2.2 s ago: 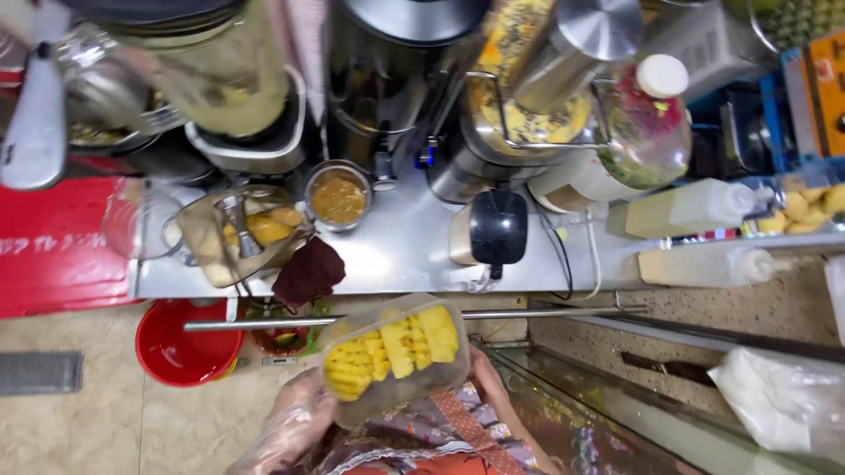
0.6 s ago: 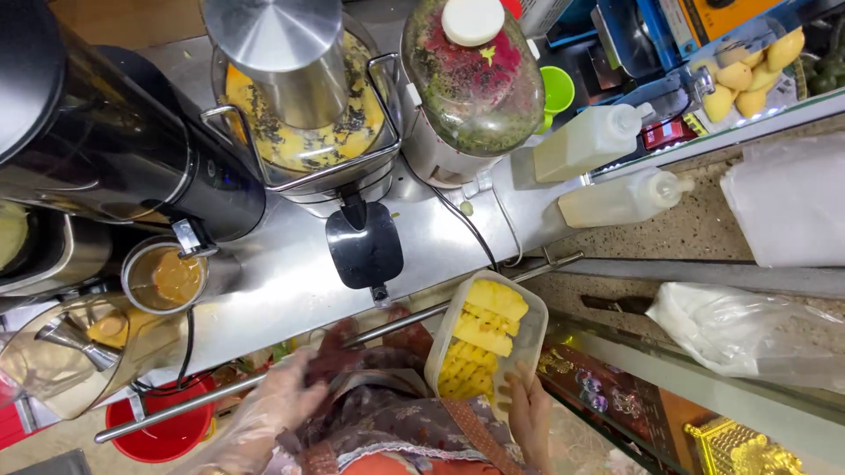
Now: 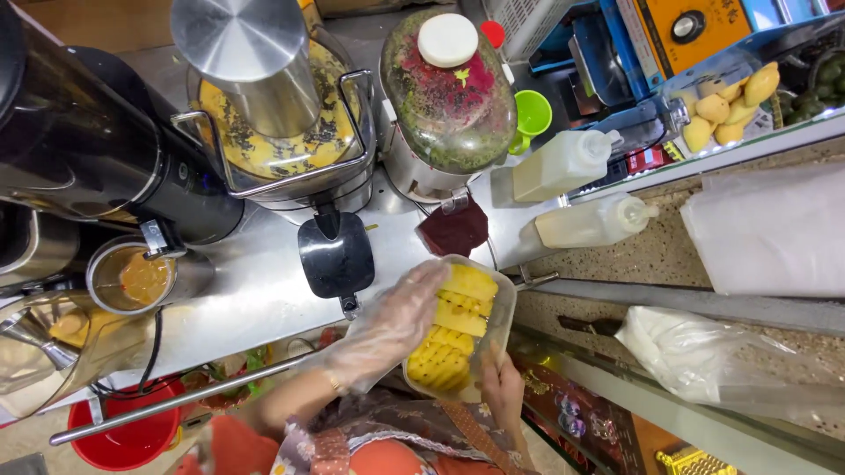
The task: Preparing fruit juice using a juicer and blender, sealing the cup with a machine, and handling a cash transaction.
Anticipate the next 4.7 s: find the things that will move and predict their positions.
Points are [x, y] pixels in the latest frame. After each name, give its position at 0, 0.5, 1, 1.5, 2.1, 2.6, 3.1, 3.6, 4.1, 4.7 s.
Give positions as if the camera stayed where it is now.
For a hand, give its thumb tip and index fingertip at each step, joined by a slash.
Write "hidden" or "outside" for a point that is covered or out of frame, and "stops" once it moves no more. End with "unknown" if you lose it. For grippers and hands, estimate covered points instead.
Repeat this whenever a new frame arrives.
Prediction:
clear plastic tub of pineapple slices: [458, 329] [418, 267] [398, 271] [421, 273] stops
steel juicer with yellow pulp: [280, 119] [280, 119] [294, 131] [315, 135] [314, 136] [309, 137] [311, 136] [314, 136] [315, 140] [300, 110]
clear juice jug with black lid: [335, 256] [335, 256] [335, 256] [332, 252] [325, 252] [324, 251] [315, 253] [316, 263] [296, 269] [188, 311]
left hand: [428, 299]/[442, 261] [195, 325]/[172, 281] [285, 25]/outside [281, 53]/[245, 9] [266, 53]/[250, 15] [255, 54]/[246, 10] [250, 46]/[249, 12] [253, 54]/[246, 8] [251, 56]/[244, 15] [254, 38]/outside
right hand: [484, 358]/[489, 344] [453, 255]/[473, 236] [359, 305]/[359, 307] [366, 306]/[371, 289] [347, 300]/[350, 299] [386, 298]/[387, 286] [349, 298]/[350, 289] [349, 302]/[346, 289] [351, 300]/[358, 287] [329, 225]/[347, 193]

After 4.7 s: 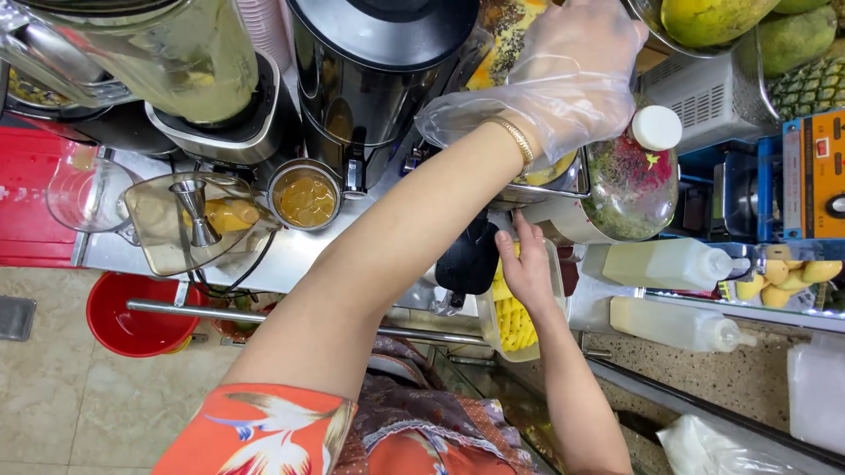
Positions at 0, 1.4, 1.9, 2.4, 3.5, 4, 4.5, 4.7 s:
steel juicer with yellow pulp: [528, 132] [518, 111] [524, 134] [495, 166] [489, 194] [489, 188] [487, 184] [497, 172]
clear juice jug with black lid: [467, 261] [467, 261] [460, 273] [461, 321] hidden hidden hidden [468, 322]
left hand: [603, 81]/[616, 49] [603, 49]/[600, 43] [597, 79]/[608, 57] [594, 197]/[593, 169] [574, 248]/[576, 235] [574, 245]/[576, 229] [587, 249]/[587, 231] [601, 230]/[602, 200]
right hand: [501, 236]/[517, 214] [488, 235]/[490, 246] [457, 305]/[449, 302] [492, 320]/[468, 322] [485, 323]/[465, 324] stops

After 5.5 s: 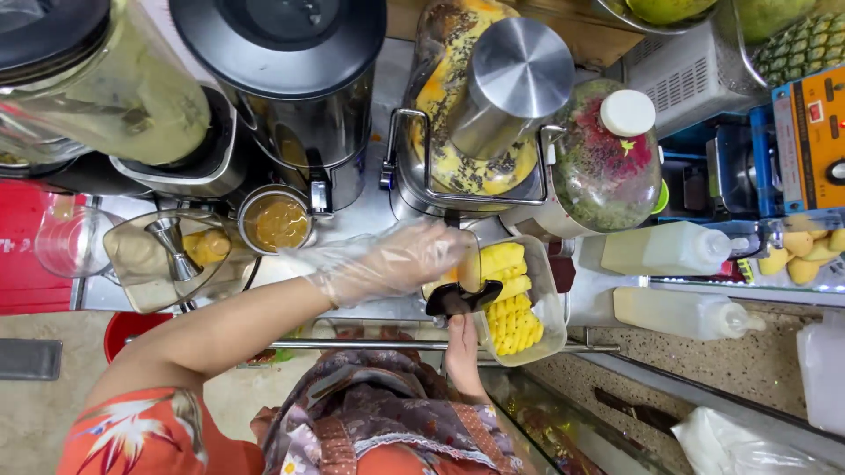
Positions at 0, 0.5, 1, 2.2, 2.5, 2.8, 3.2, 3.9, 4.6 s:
clear juice jug with black lid: [456, 277] [447, 284] [440, 285] [449, 264] stops
clear plastic cup of juice: [277, 220] [277, 220] [277, 220] [277, 220] [295, 225] [298, 238] [292, 244] [218, 328] [351, 293]
left hand: [445, 257]/[465, 252] [458, 255]/[461, 250] [512, 250]/[506, 264] [314, 239]/[271, 192] [308, 268]/[290, 191] [309, 270]/[296, 209] [272, 229]/[285, 217] [241, 422]/[231, 241] [366, 321]/[344, 254]
right hand: [455, 313]/[454, 296] [457, 315]/[449, 299] [452, 326]/[455, 317] [463, 304]/[482, 299] [393, 312]/[407, 286] [325, 260]/[322, 236] [315, 251]/[325, 248] [324, 307]/[345, 276] [437, 291]/[452, 295]

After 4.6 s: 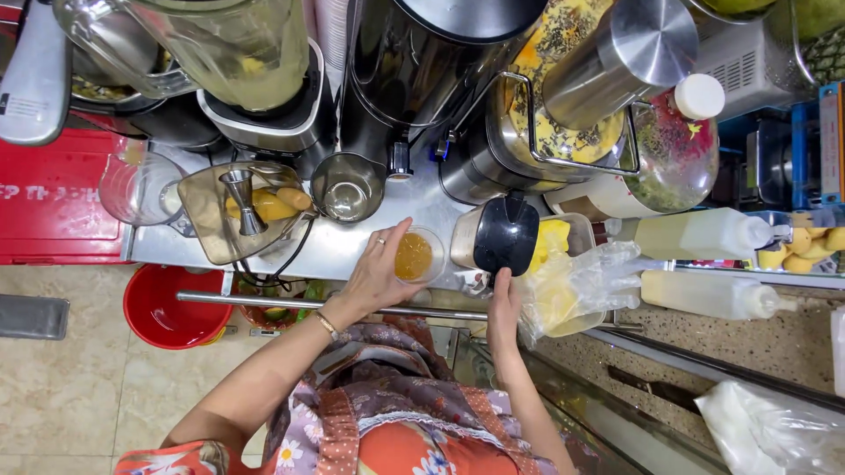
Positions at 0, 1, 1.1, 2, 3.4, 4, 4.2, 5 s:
clear juice jug with black lid: [499, 237] [531, 284] [531, 280] [537, 275] [546, 273] [541, 272] [541, 271] [517, 264]
clear plastic cup of juice: [415, 256] [401, 240] [401, 240] [398, 241] [422, 242] [421, 247] stops
left hand: [427, 284]/[410, 217] [443, 280]/[446, 211] [447, 281]/[452, 212] [457, 264]/[468, 219] [475, 281]/[477, 260] [482, 283]/[473, 267] [493, 289]/[485, 233] [489, 290]/[478, 242]
right hand: [504, 257]/[506, 264] [588, 308]/[567, 340] [586, 300]/[572, 340] [593, 279]/[594, 317] [606, 267]/[620, 315] [603, 262]/[620, 311] [601, 260]/[621, 303] [575, 243]/[616, 290]

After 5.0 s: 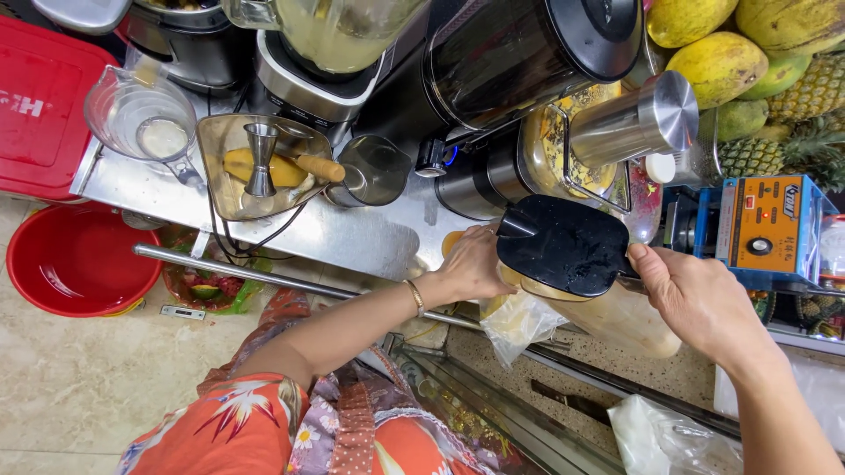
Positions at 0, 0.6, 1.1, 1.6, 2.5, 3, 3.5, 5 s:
clear juice jug with black lid: [574, 264] [591, 260] [605, 269] [543, 289] [532, 254] [532, 254] [532, 254] hidden
clear plastic cup of juice: [458, 245] [505, 267] [506, 265] [458, 241] [447, 246] [472, 243] [526, 164] [720, 234]
cup sealer's sliding metal tray: hidden hidden hidden [690, 227] [690, 227] [690, 227] [690, 227] [627, 234]
left hand: [512, 290]/[506, 247] [517, 295]/[521, 239] [514, 294]/[521, 224] [470, 277]/[453, 208] [457, 282]/[444, 212] [468, 274]/[484, 207] [575, 44]/[540, 62] [690, 255]/[720, 219]
right hand: [638, 250]/[649, 293] [665, 234]/[691, 274] [683, 253]/[682, 274] [575, 332]/[536, 335] [557, 312]/[576, 306] [679, 256]/[688, 251] [592, 203]/[627, 197] [615, 255]/[613, 253]

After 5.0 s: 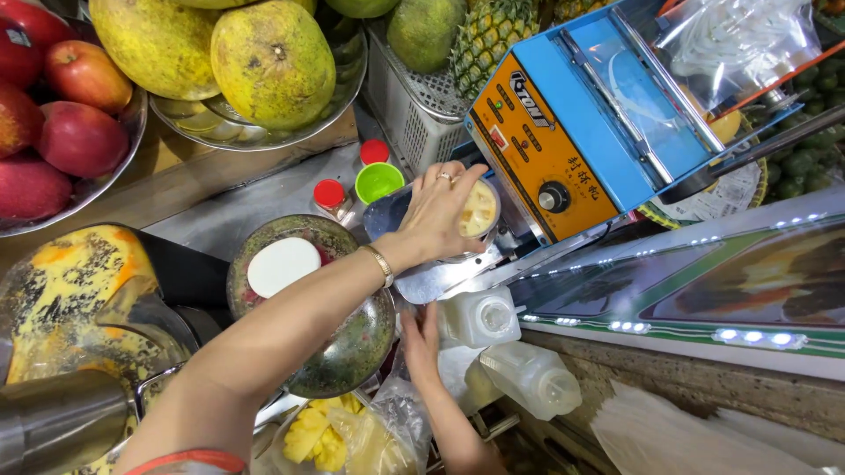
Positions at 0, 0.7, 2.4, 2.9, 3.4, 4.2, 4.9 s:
clear plastic cup of juice: [473, 208] [453, 225] hidden hidden hidden hidden hidden
cup sealer's sliding metal tray: [442, 244] [455, 241] [496, 184] stops
cup sealer's lever handle: [786, 132] [786, 132] [786, 132] [786, 132] [786, 132] [786, 132] [607, 244]
roll of sealing film: [733, 46] [733, 46] [724, 1] [722, 7] [721, 30] stops
left hand: [480, 254]/[482, 167] [443, 304]/[419, 233] unknown
right hand: [412, 309]/[433, 289] [423, 292]/[416, 284] outside outside [659, 59]/[646, 55] outside [520, 277]/[504, 257]

